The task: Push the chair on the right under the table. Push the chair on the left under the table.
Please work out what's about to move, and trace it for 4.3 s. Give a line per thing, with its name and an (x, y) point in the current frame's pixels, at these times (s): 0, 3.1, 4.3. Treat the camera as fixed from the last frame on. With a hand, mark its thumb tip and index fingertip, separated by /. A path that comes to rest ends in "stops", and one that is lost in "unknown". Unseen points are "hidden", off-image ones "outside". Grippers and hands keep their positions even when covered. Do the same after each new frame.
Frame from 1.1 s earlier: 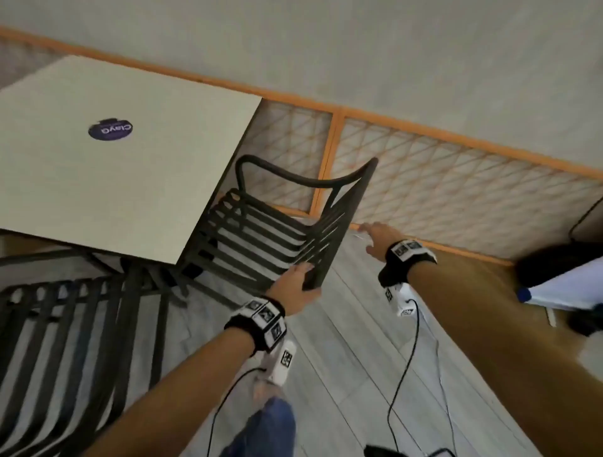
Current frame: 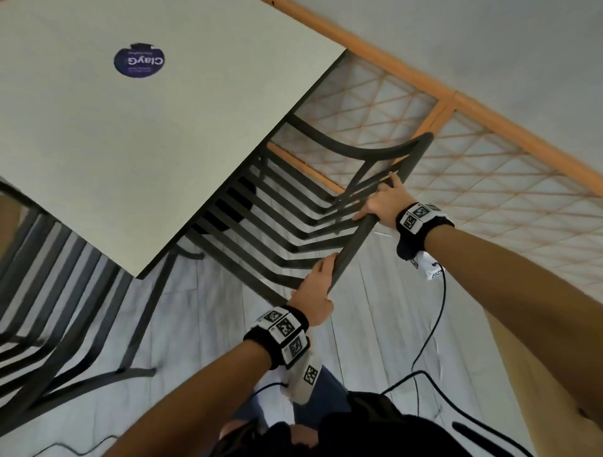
dark slatted armchair: (301, 219) (372, 187) (372, 187)
dark slatted armchair: (61, 311) outside outside
left hand: (326, 301)/(336, 251) outside outside
right hand: (370, 212)/(352, 214) outside outside

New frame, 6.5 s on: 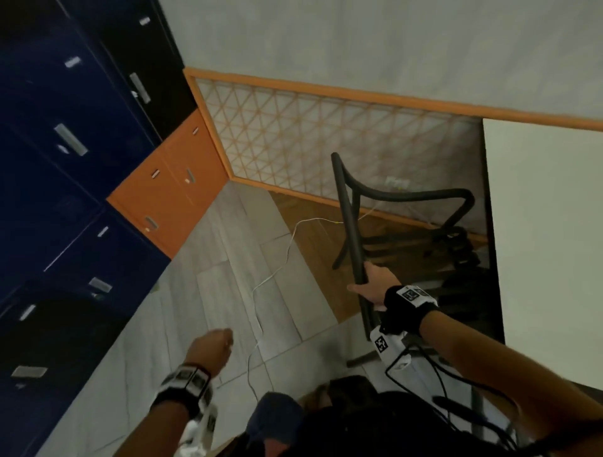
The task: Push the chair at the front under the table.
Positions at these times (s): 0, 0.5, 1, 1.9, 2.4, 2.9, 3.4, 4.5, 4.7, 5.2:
dark slatted armchair: hidden (378, 227) (395, 218) (412, 195) (430, 187) (421, 207) (412, 219) (410, 221) (416, 213) (414, 214)

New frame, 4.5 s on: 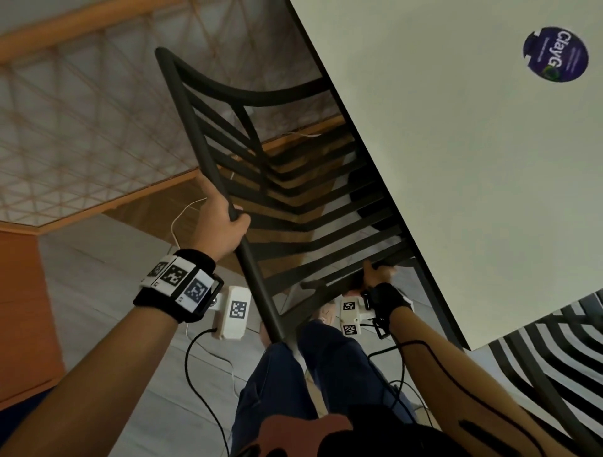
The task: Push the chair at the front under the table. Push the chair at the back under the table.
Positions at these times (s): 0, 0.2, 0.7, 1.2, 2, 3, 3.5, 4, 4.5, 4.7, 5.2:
dark slatted armchair: (558, 363) (558, 363) (558, 363) (558, 363) (558, 363) outside outside outside outside outside outside
left hand: (246, 214)/(205, 170) (252, 209)/(204, 163) (244, 203)/(196, 157) (242, 203)/(195, 156) (303, 355)/(254, 313) (589, 408)/(558, 404) (528, 379)/(511, 381) (548, 394)/(532, 390) (503, 380)/(486, 378) (540, 385)/(520, 391) outside
right hand: (359, 262)/(376, 268) (366, 259)/(379, 267) (354, 257)/(372, 264) (359, 256)/(368, 264) (502, 388)/(509, 377) outside outside outside outside outside outside

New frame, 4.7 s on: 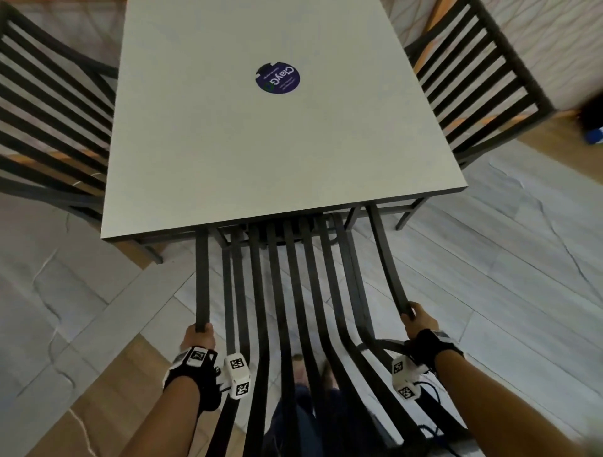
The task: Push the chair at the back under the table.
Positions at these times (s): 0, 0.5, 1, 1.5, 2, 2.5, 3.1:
dark slatted armchair: (473, 94) (473, 94) (473, 94) (473, 94) (472, 87) (450, 95) (450, 96)
dark slatted armchair: (301, 330) (322, 297) stops
left hand: (210, 323)/(203, 334) (293, 307)/(280, 289) (517, 244)/(498, 233) (525, 189)/(515, 180) (492, 142)/(488, 135) (471, 155)/(469, 150) (469, 156)/(471, 148)
right hand: (403, 315)/(409, 306) (439, 268)/(443, 265) (587, 221)/(582, 221) (598, 128)/(588, 125) (547, 98)/(552, 77) (523, 92)/(521, 89) (523, 97)/(522, 89)

